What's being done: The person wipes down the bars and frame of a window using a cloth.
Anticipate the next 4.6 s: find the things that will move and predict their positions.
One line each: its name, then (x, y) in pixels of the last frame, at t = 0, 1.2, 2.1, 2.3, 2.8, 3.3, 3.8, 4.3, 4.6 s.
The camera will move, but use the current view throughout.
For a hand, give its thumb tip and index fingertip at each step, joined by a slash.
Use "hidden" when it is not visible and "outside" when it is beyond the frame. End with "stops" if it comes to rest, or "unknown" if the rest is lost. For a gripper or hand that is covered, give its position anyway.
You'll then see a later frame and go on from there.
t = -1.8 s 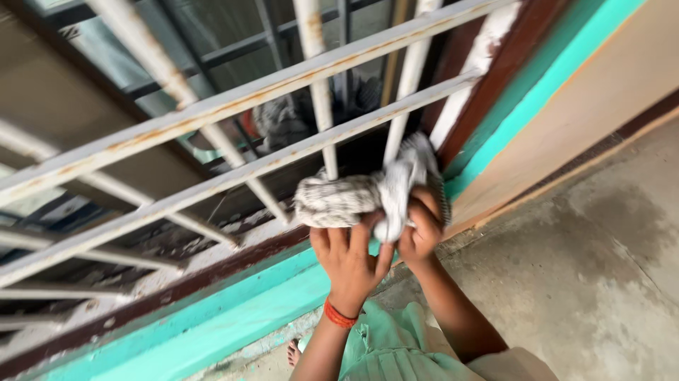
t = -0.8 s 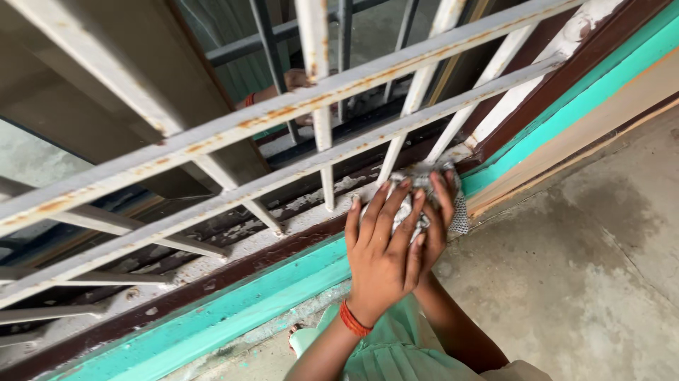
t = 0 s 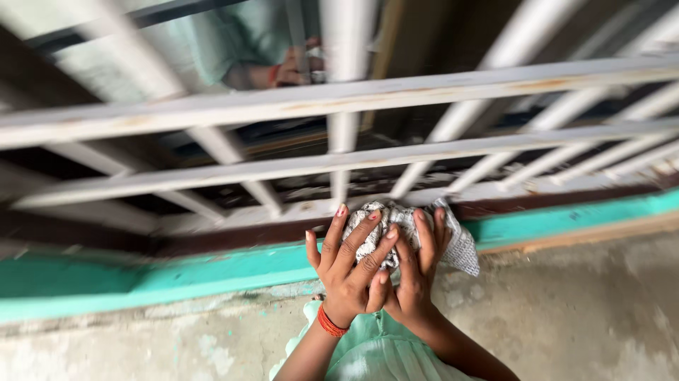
white and grey striped cloth: (403, 228) (275, 245) (369, 235) (389, 231) (480, 225) (524, 216) (461, 225) (333, 225) (237, 240)
left hand: (381, 268)/(393, 226) (199, 296)/(193, 275) (365, 266)/(342, 232) (396, 264)/(370, 232) (505, 276)/(471, 222) (573, 274)/(547, 211) (499, 280)/(476, 223) (345, 275)/(300, 228) (244, 281)/(193, 246)
right hand: (384, 273)/(397, 227) (225, 291)/(202, 257) (361, 275)/(360, 241) (390, 268)/(384, 238) (490, 258)/(474, 231) (542, 242)/(538, 222) (453, 248)/(466, 221) (308, 261)/(306, 231) (209, 281)/(196, 247)

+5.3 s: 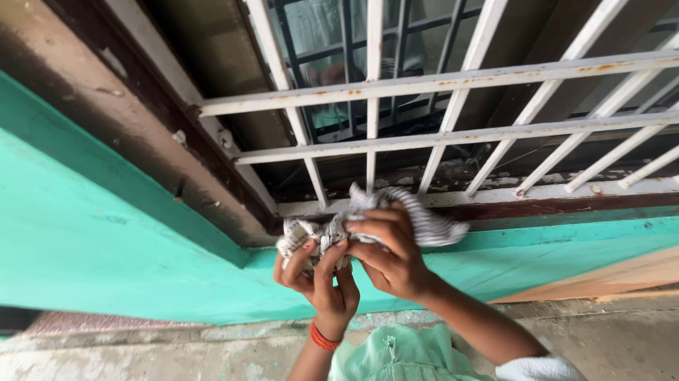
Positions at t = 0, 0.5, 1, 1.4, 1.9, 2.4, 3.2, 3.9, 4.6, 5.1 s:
white and grey striped cloth: (359, 222) (356, 178) (346, 181) (415, 209) (464, 186) (452, 195) (553, 183) (544, 220) (639, 175) (603, 190)
left hand: (338, 252)/(339, 241) (356, 205)/(353, 175) (356, 220)/(351, 197) (398, 255)/(414, 235) (472, 210)/(483, 181) (457, 234)/(455, 200) (565, 216)/(582, 186) (541, 256)/(571, 236) (661, 201)/outside (600, 230)/(633, 194)
right hand: (354, 251)/(348, 246) (364, 210)/(352, 180) (363, 215)/(360, 203) (430, 244)/(439, 233) (479, 193)/(493, 177) (477, 226)/(486, 201) (571, 206)/(586, 173) (577, 242)/(596, 230) (651, 176)/outside (626, 208)/(653, 184)

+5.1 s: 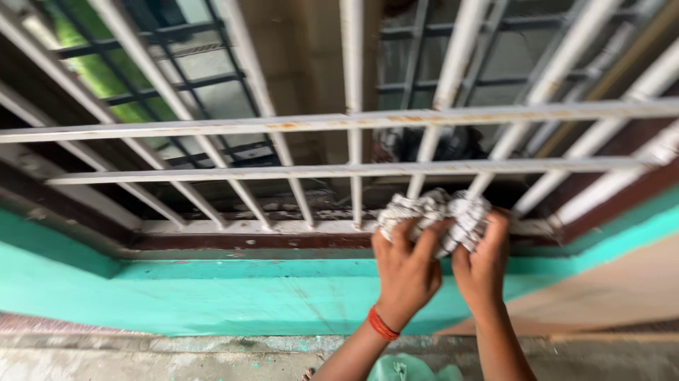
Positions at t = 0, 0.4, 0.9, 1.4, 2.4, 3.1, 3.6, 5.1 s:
white and grey striped cloth: (437, 217) (474, 225) (508, 217) (481, 236) (533, 161) (248, 163) (156, 173) (257, 206)
left hand: (430, 256)/(449, 223) (463, 267)/(483, 232) (491, 238)/(510, 218) (460, 269)/(484, 246) (528, 199)/(533, 167) (236, 189)/(212, 166) (162, 193)/(132, 179) (246, 244)/(238, 216)
right hand: (465, 234)/(481, 213) (508, 247)/(531, 221) (522, 224)/(554, 217) (495, 237)/(524, 226) (483, 191)/(563, 148) (257, 194)/(266, 153) (166, 201)/(150, 164) (268, 239)/(271, 207)

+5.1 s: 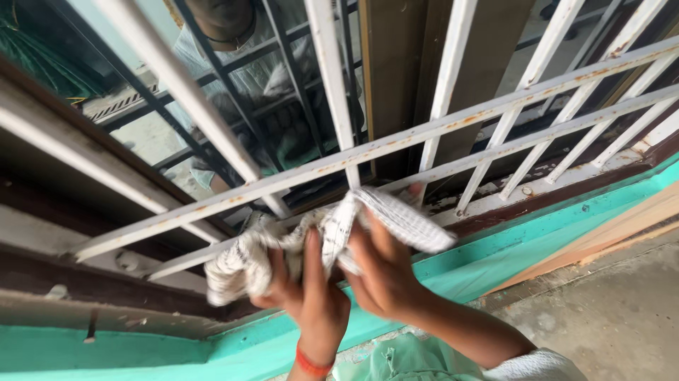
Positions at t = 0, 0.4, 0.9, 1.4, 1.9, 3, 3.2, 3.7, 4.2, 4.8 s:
white and grey striped cloth: (324, 235) (323, 245) (416, 232) (395, 225) (533, 212) (555, 182) (548, 168) outside (625, 119) (404, 180)
left hand: (321, 277)/(311, 252) (326, 278)/(321, 251) (413, 297)/(411, 261) (411, 262)/(408, 238) (507, 273)/(527, 233) (574, 209)/(604, 164) (564, 211)/(583, 164) (668, 166)/outside (574, 160)/(584, 116) (382, 199)/(374, 167)
right hand: (348, 265)/(343, 231) (346, 274)/(338, 249) (450, 235)/(462, 221) (428, 233)/(430, 220) (544, 226)/(559, 213) (600, 185)/(619, 149) (580, 196)/(588, 164) outside (656, 140)/outside (439, 207)/(434, 161)

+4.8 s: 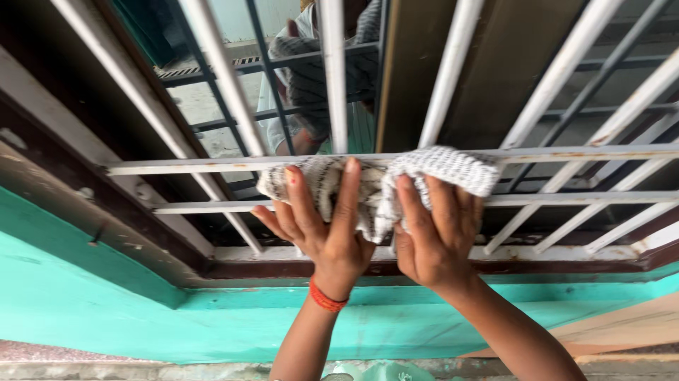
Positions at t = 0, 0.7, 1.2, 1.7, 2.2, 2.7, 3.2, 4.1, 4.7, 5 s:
white and grey striped cloth: (380, 188) (211, 207) (205, 229) (245, 256) (288, 266) (360, 245) (345, 278) (453, 231) (451, 282) (567, 266)
left hand: (357, 200)/(358, 168) (235, 217)/(191, 189) (236, 254)/(187, 232) (263, 293)/(238, 263) (315, 317)/(315, 277) (368, 234)/(371, 212) (348, 306)/(358, 274) (461, 257)/(479, 245) (458, 324)/(468, 316) (544, 318)/(562, 316)
right hand: (404, 222)/(409, 178) (240, 238)/(226, 205) (216, 271)/(219, 259) (243, 300)/(233, 276) (348, 285)/(341, 272) (385, 235)/(396, 224) (381, 294)/(379, 287) (470, 236)/(490, 217) (472, 292)/(475, 278) (583, 273)/(614, 263)

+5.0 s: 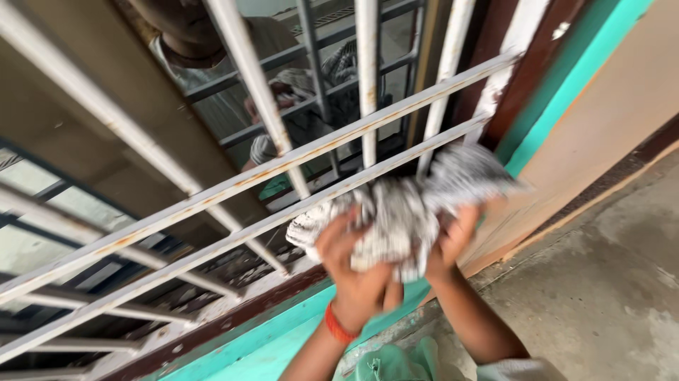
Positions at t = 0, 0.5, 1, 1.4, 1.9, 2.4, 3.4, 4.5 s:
white and grey striped cloth: (398, 214) (389, 204) (404, 221) (446, 113) (374, 161) (181, 245) outside (162, 335)
left hand: (395, 269)/(401, 263) (396, 236)/(412, 222) (404, 252)/(420, 238) (457, 151)/(462, 121) (378, 186)/(374, 161) (159, 265)/(142, 242) outside (176, 332)/(148, 325)
right hand: (418, 211)/(432, 192) (410, 206)/(410, 183) (444, 206)/(439, 194) (467, 104)/(493, 63) (389, 190)/(405, 125) (189, 284)/(151, 260) outside (150, 343)/(174, 341)

